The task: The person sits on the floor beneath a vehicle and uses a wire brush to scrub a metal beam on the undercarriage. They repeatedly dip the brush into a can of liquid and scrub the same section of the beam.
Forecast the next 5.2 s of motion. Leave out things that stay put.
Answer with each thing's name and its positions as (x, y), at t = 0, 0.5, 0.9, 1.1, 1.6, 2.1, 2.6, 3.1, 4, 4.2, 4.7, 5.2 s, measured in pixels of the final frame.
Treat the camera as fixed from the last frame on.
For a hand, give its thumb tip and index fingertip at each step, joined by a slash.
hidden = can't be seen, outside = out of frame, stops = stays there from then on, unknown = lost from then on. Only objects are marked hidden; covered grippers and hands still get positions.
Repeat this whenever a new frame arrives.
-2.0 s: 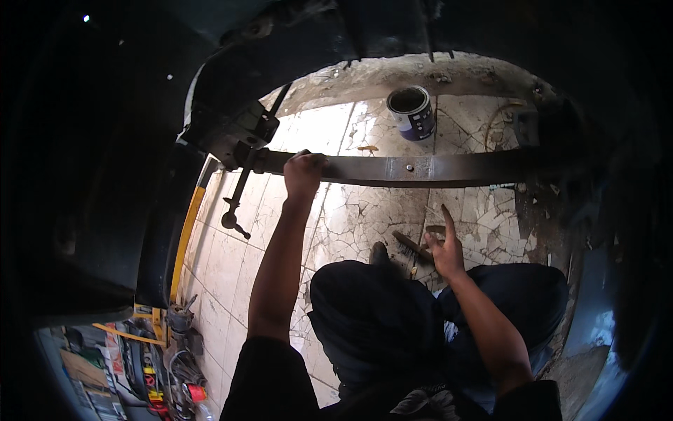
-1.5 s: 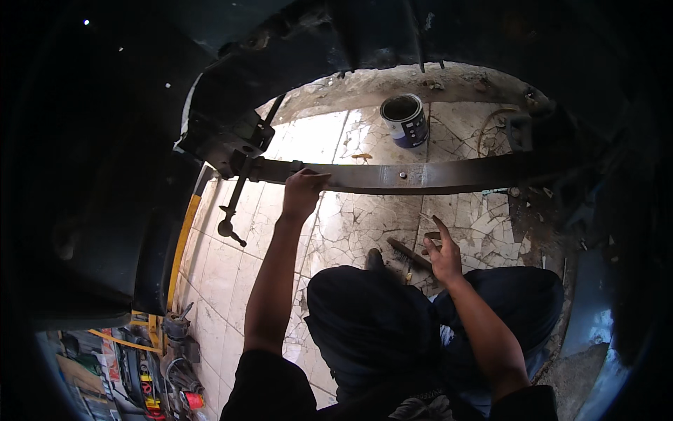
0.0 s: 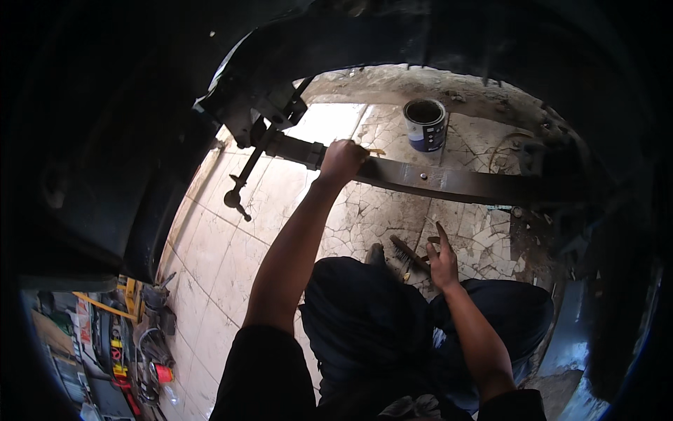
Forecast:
small piece of sandpaper: hidden (370, 159) (377, 159) (377, 158) (377, 154) (383, 157) (392, 154) (393, 155) (406, 156) (409, 217) (427, 219) (439, 215)
left hand: (365, 156)/(366, 156) (370, 162)/(374, 162) (375, 160)/(382, 161) (382, 155)/(382, 157) (379, 159)/(385, 156) (389, 162)/(392, 156) (394, 157)/(399, 153) (399, 159)/(402, 154) (405, 160)/(411, 155) (414, 216)/(415, 206) (428, 223)/(426, 208) (427, 216)/(426, 195)
right hand: (431, 240)/(442, 222) (429, 239)/(437, 222) (449, 243)/(436, 234) (458, 244)/(436, 238) (445, 250)/(420, 250) (436, 245)/(414, 244) (423, 247)/(416, 240) (433, 243)/(428, 234) (437, 240)/(435, 232) (444, 244)/(444, 233) (433, 224)/(435, 218) (451, 208)/(449, 200)

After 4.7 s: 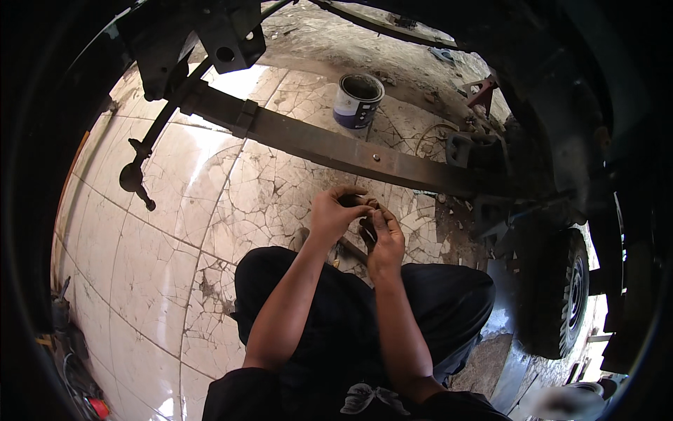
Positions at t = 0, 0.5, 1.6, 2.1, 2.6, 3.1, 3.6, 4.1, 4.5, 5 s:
small piece of sandpaper: (368, 206) (388, 204) (333, 143) (368, 164) (334, 152) (348, 160) (317, 152) hidden hidden hidden
left hand: (371, 212)/(366, 194) (377, 205)/(373, 181) (283, 152)/(301, 154) (296, 163)/(309, 161) (297, 164)/(311, 160) (289, 170)/(306, 160) (256, 172)/(265, 166) (250, 169)/(257, 160) (241, 164)/(245, 150) (239, 158)/(244, 136)
right hand: (377, 212)/(374, 206) (403, 198)/(396, 188) (329, 143)/(327, 136) (366, 166)/(361, 155) (332, 157)/(324, 144) (344, 164)/(341, 153) (318, 151)/(315, 147) (276, 140)/(271, 134) (284, 145)/(283, 140) (285, 148)/(282, 141)

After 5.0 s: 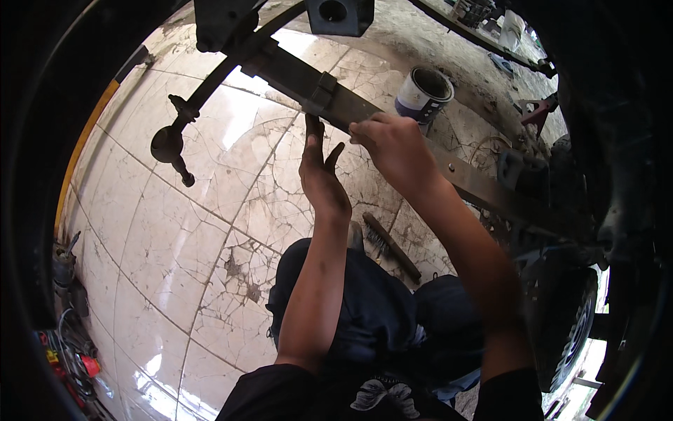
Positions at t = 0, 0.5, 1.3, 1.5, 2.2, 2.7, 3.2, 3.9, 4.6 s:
small piece of sandpaper: hidden (358, 129) (347, 106) (368, 130) (371, 129) (376, 131) (424, 154) (451, 172) (391, 125)
left hand: (305, 139)/(309, 114) (302, 141)/(308, 115) (317, 147)/(326, 135) (307, 156)/(316, 142) (281, 164)/(284, 151) (291, 167)/(297, 154) (302, 164)/(315, 150) (301, 161)/(320, 149) (309, 163)/(318, 152)
right hand: (358, 136)/(355, 128) (357, 127)/(353, 116) (346, 107)/(343, 98) (365, 130)/(363, 121) (372, 131)/(366, 122) (376, 131)/(372, 122) (422, 152)/(416, 148) (443, 170)/(439, 163) (391, 127)/(387, 123)

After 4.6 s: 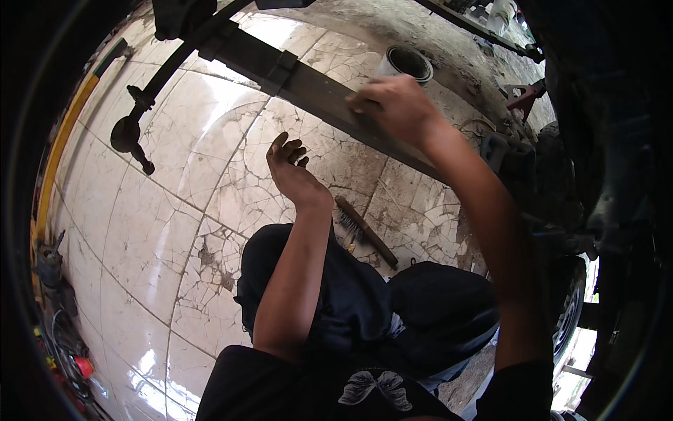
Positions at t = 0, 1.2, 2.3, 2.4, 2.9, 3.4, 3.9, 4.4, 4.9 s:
wooden-handled wire brush: (366, 232) (366, 232) (377, 208) (394, 205) (432, 180) (407, 132) (409, 124) (422, 171) (357, 96)
small piece of sandpaper: (360, 104) (440, 206) hidden hidden hidden hidden hidden hidden hidden
left hand: (276, 147)/(285, 135) (357, 154)/(362, 153) (335, 160)/(337, 159) (319, 153)/(321, 151) (323, 149)/(331, 146) (315, 148)/(324, 145) (323, 143)/(334, 140) (292, 146)/(319, 141) (263, 151)/(292, 134)
right hand: (359, 107)/(356, 102) (436, 209)/(437, 199) (386, 230)/(392, 220) (398, 234)/(404, 221) (432, 214)/(443, 185) (405, 156)/(415, 131) (401, 144)/(414, 121) (417, 204)/(433, 176) (351, 127)/(370, 96)

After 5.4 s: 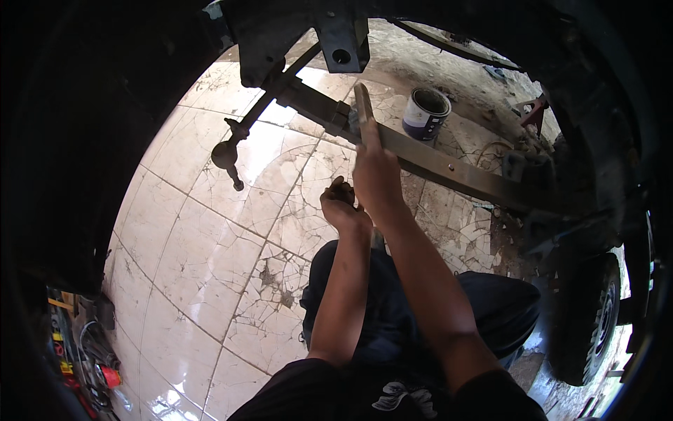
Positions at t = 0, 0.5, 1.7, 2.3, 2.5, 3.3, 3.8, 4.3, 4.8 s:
wooden-handled wire brush: (366, 118) (360, 135) (356, 133) (352, 114) (347, 100) (368, 132) (455, 162) (395, 137) (440, 161)
left hand: (326, 189)/(338, 177) (347, 186)/(358, 180) (374, 199)/(384, 202) (385, 190)/(394, 195) (385, 188)/(395, 192) (393, 186)/(401, 194) (397, 184)/(407, 192) (341, 185)/(351, 183) (351, 168)/(361, 166)
right hand: (362, 150)/(377, 122) (345, 159)/(368, 137) (343, 173)/(369, 138) (343, 162)/(362, 122) (351, 147)/(360, 108) (389, 179)/(385, 136) (452, 197)/(466, 164) (395, 174)/(409, 141) (435, 195)/(452, 165)

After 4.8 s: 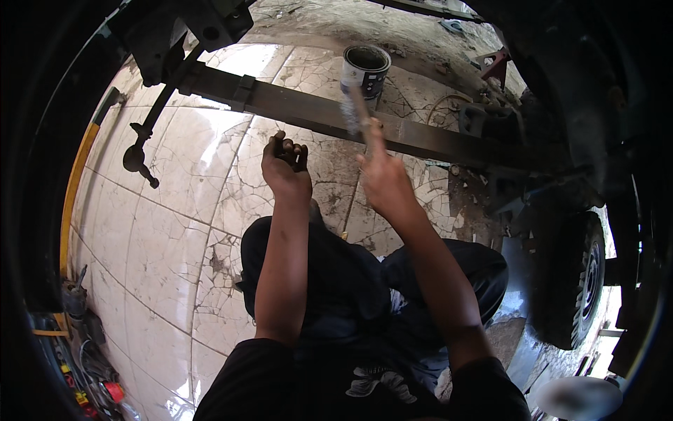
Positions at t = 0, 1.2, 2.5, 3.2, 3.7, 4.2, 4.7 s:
wooden-handled wire brush: (364, 118) (264, 96) (372, 180) (377, 176) stops
left hand: (269, 141)/(280, 136) (229, 161)/(235, 157) (356, 192)/(365, 193) (365, 193)/(357, 182) (363, 192)/(361, 178) (364, 189)/(361, 176) (369, 188)/(367, 172)
right hand: (360, 156)/(378, 121) (264, 151)/(284, 104) (376, 204)/(382, 189) (368, 200)/(378, 196) (373, 196)/(377, 191) (376, 193)/(374, 189) (380, 193)/(375, 187)

